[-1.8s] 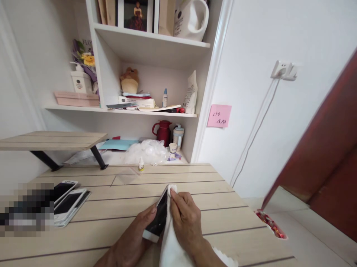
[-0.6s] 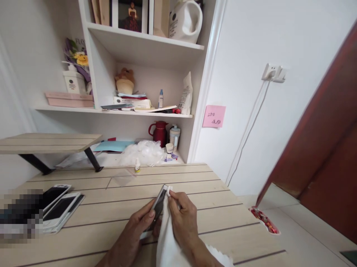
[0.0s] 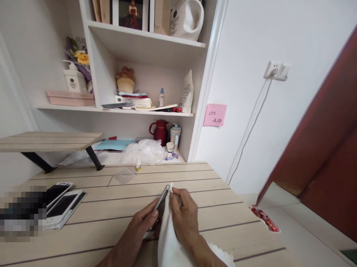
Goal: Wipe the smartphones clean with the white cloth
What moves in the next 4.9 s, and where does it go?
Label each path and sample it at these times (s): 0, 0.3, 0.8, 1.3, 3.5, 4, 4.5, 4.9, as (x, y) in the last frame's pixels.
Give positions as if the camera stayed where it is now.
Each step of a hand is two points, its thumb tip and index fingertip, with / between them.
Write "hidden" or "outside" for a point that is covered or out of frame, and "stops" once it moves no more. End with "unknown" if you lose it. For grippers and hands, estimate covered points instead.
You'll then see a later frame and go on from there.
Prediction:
white and gold smartphone with ring holder: (160, 210) (160, 211) (160, 212) (156, 215) (146, 204) (143, 202) (143, 206) (142, 210)
white cloth: (172, 243) (172, 245) (173, 247) (173, 249) (163, 266) outside outside outside
left hand: (158, 213)/(165, 198) (159, 214)/(166, 199) (157, 215)/(164, 201) (154, 214)/(164, 207) (139, 206)/(143, 200) (139, 195)/(155, 201) (139, 194)/(152, 198) (139, 196)/(152, 203)
right hand: (175, 196)/(172, 193) (177, 197)/(170, 191) (176, 197)/(169, 190) (175, 196)/(169, 194) (156, 217)/(161, 226) (154, 222)/(159, 231) (152, 224)/(153, 229) (146, 233)/(140, 235)

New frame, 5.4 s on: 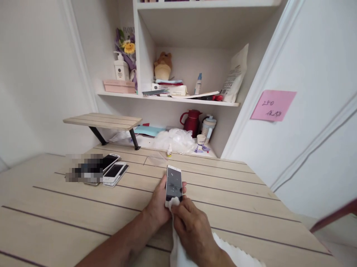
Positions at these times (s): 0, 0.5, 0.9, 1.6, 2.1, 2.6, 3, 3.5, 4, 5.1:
white and gold smartphone with ring holder: (174, 186) (178, 189) (182, 195) (187, 209) (188, 211) (184, 210) (188, 212) (185, 207) (187, 195) (182, 208)
white cloth: (181, 250) (191, 246) (193, 245) (206, 234) (206, 232) (202, 239) (209, 240) (198, 242) (241, 255) (202, 241)
left hand: (169, 176)/(184, 184) (174, 176)/(189, 184) (181, 181)/(195, 190) (186, 187)/(202, 198) (187, 188)/(202, 197) (185, 186)/(191, 206) (187, 189)/(193, 208) (184, 186)/(201, 199) (178, 180)/(195, 196) (178, 199)/(185, 193)
right hand: (180, 213)/(173, 216) (187, 207)/(181, 208) (191, 205)/(183, 198) (204, 191)/(197, 183) (207, 192)/(201, 180) (196, 200)/(188, 195) (202, 196)/(193, 191) (194, 202)/(188, 198) (177, 220)/(175, 227) (203, 192)/(196, 190)

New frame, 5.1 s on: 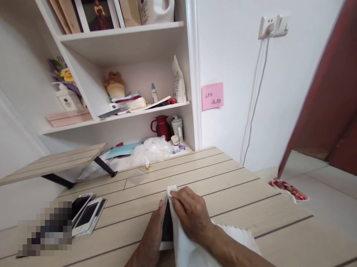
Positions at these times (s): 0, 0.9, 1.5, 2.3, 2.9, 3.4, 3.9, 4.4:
white and gold smartphone with ring holder: (168, 222) (168, 221) (152, 207) (155, 211) (160, 209) (162, 206) (163, 208) (158, 209)
white cloth: (186, 247) (190, 248) (177, 260) (164, 265) (180, 256) (174, 264) (178, 262) outside
left hand: (160, 214)/(168, 204) (160, 225)/(161, 212) (146, 195)/(159, 193) (154, 198)/(158, 197) (154, 195)/(172, 200) (158, 198)/(173, 206) (158, 199)/(169, 202) (152, 198)/(167, 203)
right hand: (178, 197)/(172, 198) (181, 196)/(175, 195) (170, 222)/(165, 227) (164, 241)/(155, 243) (173, 213)/(166, 214) (164, 228)/(158, 230) (169, 219)/(165, 223) (164, 233)/(158, 238)

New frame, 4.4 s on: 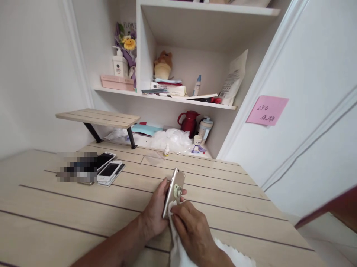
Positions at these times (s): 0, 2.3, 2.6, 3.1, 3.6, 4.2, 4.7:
white and gold smartphone with ring holder: (175, 193) (180, 203) (180, 206) (181, 205) (181, 205) (182, 206) (185, 207)
white cloth: (178, 251) (192, 239) (192, 240) (194, 241) (195, 240) (196, 239) (198, 238)
left hand: (171, 181)/(185, 191) (180, 187)/(187, 192) (179, 190)/(187, 196) (180, 191)/(187, 193) unknown
right hand: (177, 216)/(170, 217) (194, 202)/(184, 193) (195, 201)/(186, 195) (196, 200)/(188, 199) (197, 200)/(189, 199) (199, 195)/(190, 193) (203, 192)/(196, 184)

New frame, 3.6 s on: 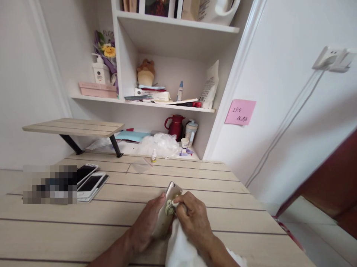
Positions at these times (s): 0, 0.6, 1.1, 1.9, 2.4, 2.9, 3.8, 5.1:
white and gold smartphone with ring holder: (166, 213) (166, 213) (169, 214) (162, 204) (165, 219) (164, 201) (167, 215) (162, 216)
white cloth: (180, 248) (181, 247) (183, 244) (177, 248) (181, 243) (161, 251) (184, 243) (175, 244)
right hand: (181, 205)/(174, 205) (183, 200)/(174, 198) (187, 196)/(180, 189) (177, 206)/(174, 209) (181, 200)/(173, 197) (162, 222)/(157, 224) (186, 194)/(181, 192) (180, 205)/(169, 199)

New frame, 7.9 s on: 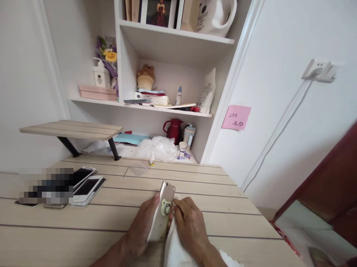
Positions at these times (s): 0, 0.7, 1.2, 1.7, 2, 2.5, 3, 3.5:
white and gold smartphone with ring holder: (162, 211) (162, 214) (161, 215) (161, 215) (162, 215) (159, 221) (164, 209) (159, 218)
white cloth: (176, 248) (173, 247) (173, 248) (176, 250) (177, 250) (172, 248) (160, 258) (168, 255)
right hand: (178, 205)/(171, 207) (176, 205)/(173, 209) (175, 208)/(168, 207) (177, 206)/(169, 208) (177, 207)/(169, 208) (177, 207)/(168, 204) (165, 232)/(152, 230) (172, 221)/(161, 216)

